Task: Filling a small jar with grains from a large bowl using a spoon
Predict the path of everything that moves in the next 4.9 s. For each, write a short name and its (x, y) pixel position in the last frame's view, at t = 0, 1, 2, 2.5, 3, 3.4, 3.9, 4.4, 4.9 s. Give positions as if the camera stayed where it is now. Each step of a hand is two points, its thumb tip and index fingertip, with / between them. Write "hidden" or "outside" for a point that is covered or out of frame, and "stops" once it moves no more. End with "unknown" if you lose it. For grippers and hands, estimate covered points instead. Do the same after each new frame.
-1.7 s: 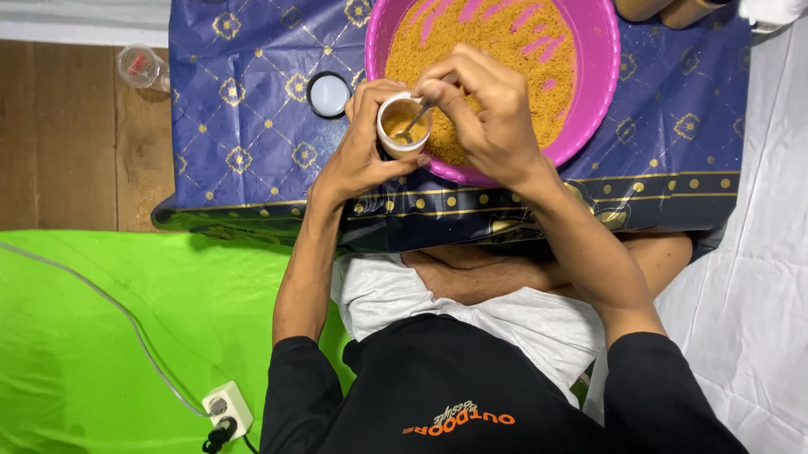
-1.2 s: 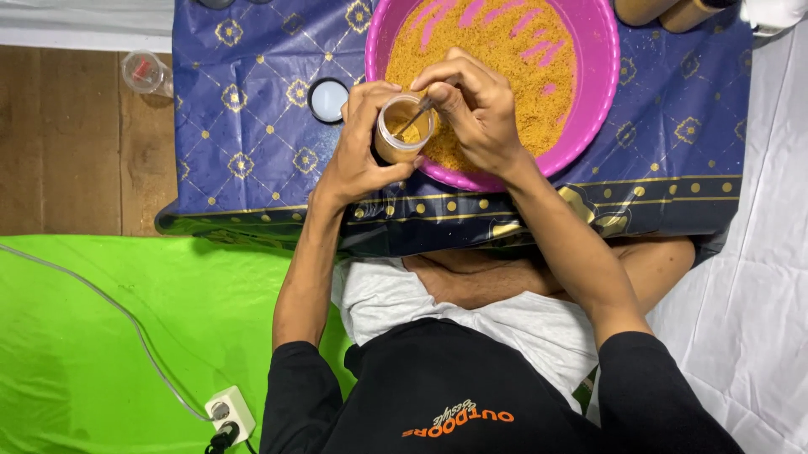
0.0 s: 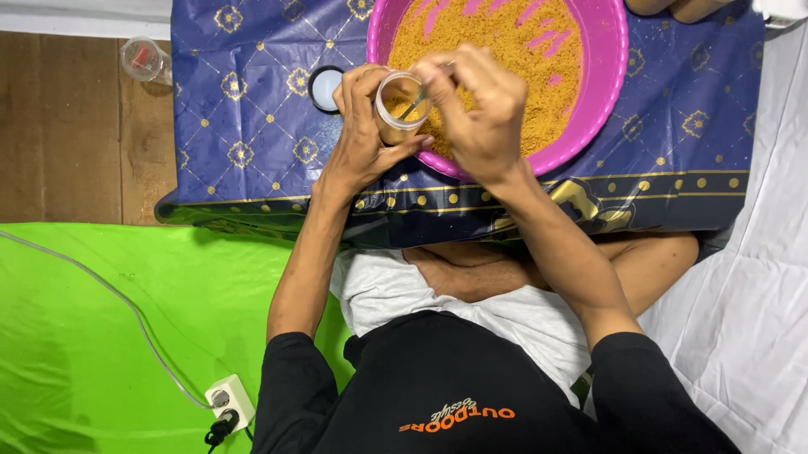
metal spoon: (422, 95) (423, 92) (416, 106) (420, 99) (413, 111) (417, 107) (418, 106) (422, 100) (414, 107)
left hand: (437, 145)/(393, 71) (438, 155)/(409, 76) (435, 158)/(408, 86) (433, 157)/(405, 85) (428, 157)/(401, 83) (422, 160)/(405, 81) (424, 158)/(402, 82) (426, 159)/(404, 84) (430, 162)/(415, 91)
right hand: (422, 71)/(419, 77) (422, 66)/(419, 75) (407, 91)/(407, 97) (417, 75)/(416, 82) (402, 95)/(402, 104) (410, 85)/(408, 102) (408, 86)/(409, 97) (419, 73)/(419, 85) (409, 82)/(410, 86)

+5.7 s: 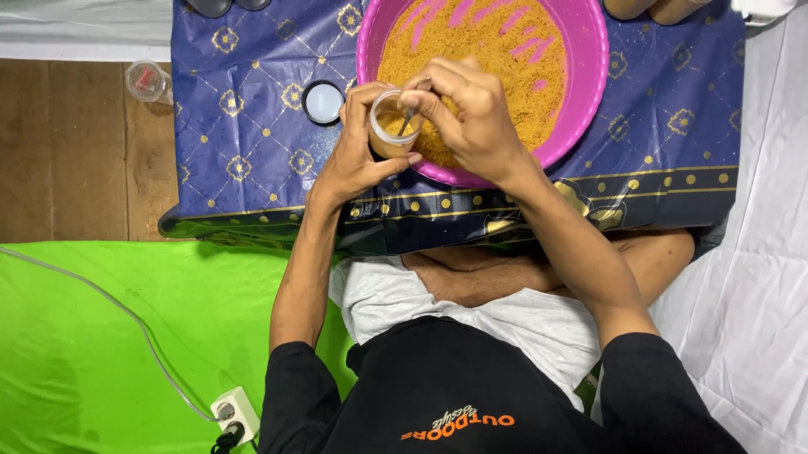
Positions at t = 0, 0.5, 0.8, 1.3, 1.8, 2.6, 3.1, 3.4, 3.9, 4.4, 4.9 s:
small clear plastic jar: (395, 122) (393, 123) (390, 123) (388, 126) (392, 120) (379, 118) (381, 114) (380, 115) (381, 115) stops
metal spoon: (412, 111) (409, 112) (409, 115) (400, 117) (429, 92) (458, 82) (470, 83) (476, 76) (470, 70) (471, 72) (443, 64)
left hand: (419, 163)/(393, 93) (416, 164)/(400, 98) (417, 162)/(389, 86) (420, 160)/(393, 93) (415, 157)/(398, 94) (398, 155)/(387, 96) (403, 152)/(387, 91) (400, 151)/(385, 93) (400, 150)/(385, 94) (401, 150)/(382, 91) (413, 165)/(385, 95)
right hand: (401, 97)/(401, 104) (400, 97)/(398, 108) (408, 90)/(406, 111) (392, 104)/(391, 110) (460, 59)/(447, 69) (468, 55)/(461, 73) (486, 50)/(478, 64) (503, 43)/(490, 54) (498, 40)/(487, 51) (497, 44)/(488, 51) (482, 25)/(464, 37)

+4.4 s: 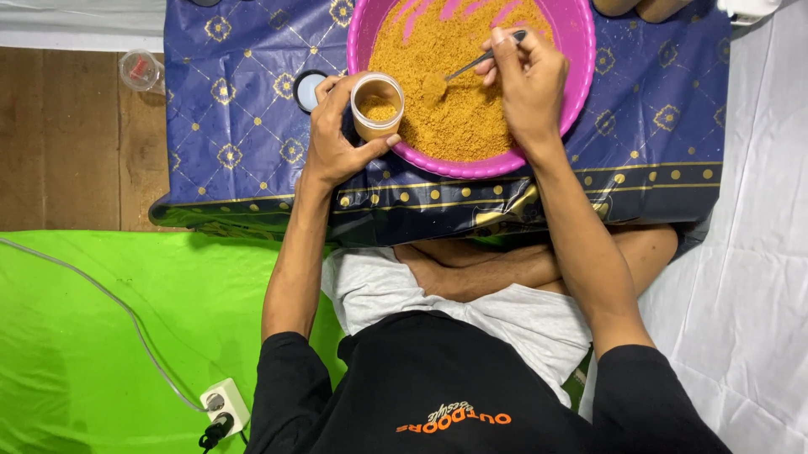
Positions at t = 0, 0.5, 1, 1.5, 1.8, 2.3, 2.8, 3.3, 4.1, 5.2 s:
small clear plastic jar: (376, 107) (380, 112) (384, 113) (390, 108) (393, 107) (395, 109) (390, 112) stops
metal spoon: (468, 66) (440, 55) (405, 98) (399, 94) (407, 97) (413, 85) (401, 96) (409, 94) (397, 105) (406, 109)
left hand: (397, 143)/(378, 83) (409, 159)/(382, 87) (416, 154)/(381, 83) (416, 144)/(384, 79) (415, 145)/(388, 82) (421, 151)/(383, 82) (423, 156)/(395, 91) (422, 149)/(392, 88) (418, 144)/(384, 74) (423, 153)/(390, 87)
right hand: (495, 37)/(486, 44) (480, 16)/(461, 28) (421, 94)/(414, 97) (408, 71)/(405, 76) (415, 71)/(411, 80) (428, 61)/(421, 67) (414, 73)/(405, 82) (423, 64)/(419, 84) (404, 88)/(396, 105) (412, 81)/(414, 109)

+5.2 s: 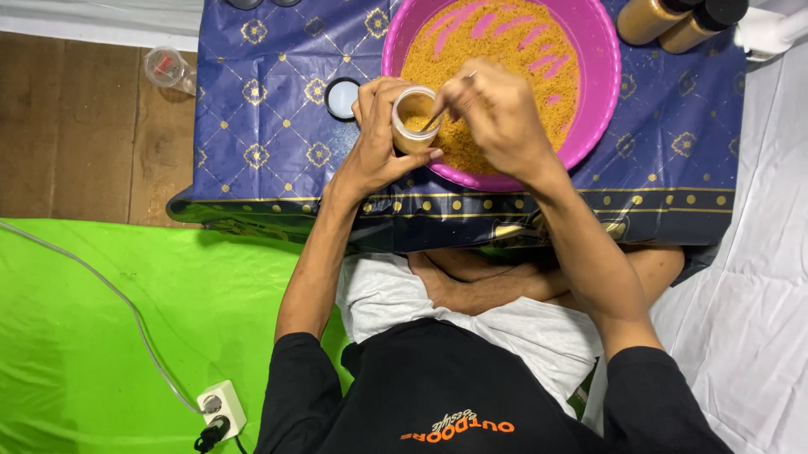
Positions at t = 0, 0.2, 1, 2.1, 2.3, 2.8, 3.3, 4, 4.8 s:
right hand: (448, 85)/(445, 113) (444, 87)/(444, 115) (444, 78)/(447, 93) (441, 84)/(441, 95) (444, 83)/(445, 100) (455, 77)/(448, 94) (436, 90)/(436, 95) (450, 66)/(446, 77) (445, 80)/(439, 94)

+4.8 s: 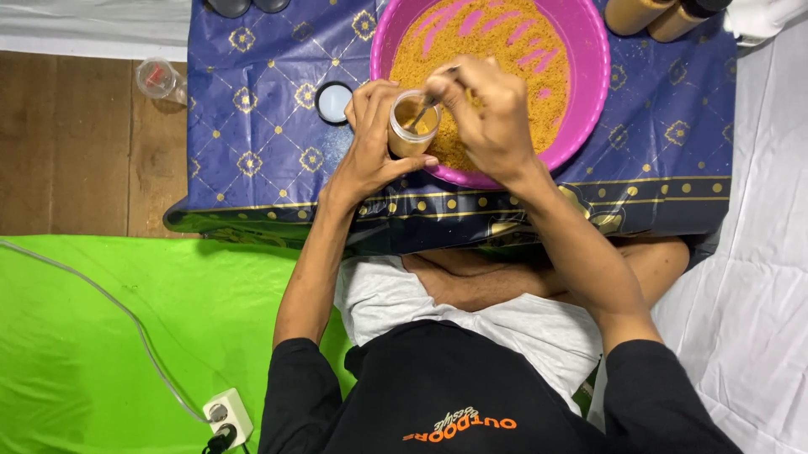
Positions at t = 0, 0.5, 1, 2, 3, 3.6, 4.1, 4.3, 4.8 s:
metal spoon: (427, 103) (424, 113) (421, 115) (419, 120) (432, 112) (424, 118) (422, 125) stops
left hand: (440, 166)/(418, 96) (437, 162)/(417, 92) (440, 170)/(417, 97) (439, 171)/(413, 97) (437, 167)/(413, 96) (433, 165)/(415, 102) (435, 165)/(414, 108) (419, 162)/(405, 89) (420, 160)/(406, 93)
right hand: (431, 80)/(427, 95) (418, 99)/(417, 108) (418, 94)/(416, 109) (416, 100)/(418, 105) (438, 93)/(433, 97) (427, 100)/(425, 103) (416, 112)/(421, 124) (417, 112)/(419, 125) (411, 113)/(414, 122)

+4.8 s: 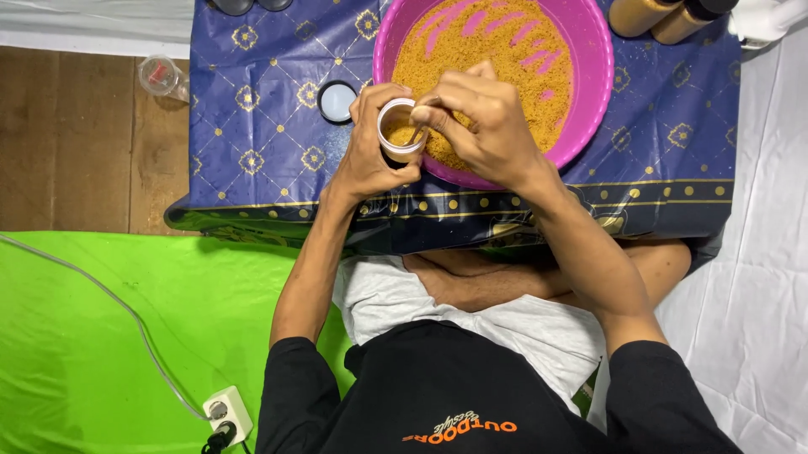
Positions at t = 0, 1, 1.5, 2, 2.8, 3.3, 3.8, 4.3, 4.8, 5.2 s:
small clear plastic jar: (403, 130) (418, 136) (421, 141) (424, 136) (424, 137) (424, 135) (422, 129) (418, 126) stops
metal spoon: (420, 125) (449, 110) (444, 137) (444, 143) (446, 134) (438, 139) (437, 133) (435, 135) (433, 129) (431, 124)
left hand: (421, 161)/(408, 94) (437, 171)/(426, 112) (442, 166)/(428, 115) (444, 171)/(424, 113) (443, 174)/(424, 115) (434, 176)/(427, 112) (435, 169)/(426, 105) (433, 168)/(421, 105) (436, 170)/(423, 107) (426, 161)/(421, 106)
right hand: (411, 115)/(415, 124) (457, 86)/(453, 100) (461, 128)/(456, 131) (460, 140)/(449, 138) (455, 129)/(450, 131) (446, 145)/(440, 143) (443, 141)/(435, 139) (456, 134)/(438, 141) (437, 138)/(430, 135) (432, 125)/(427, 128)

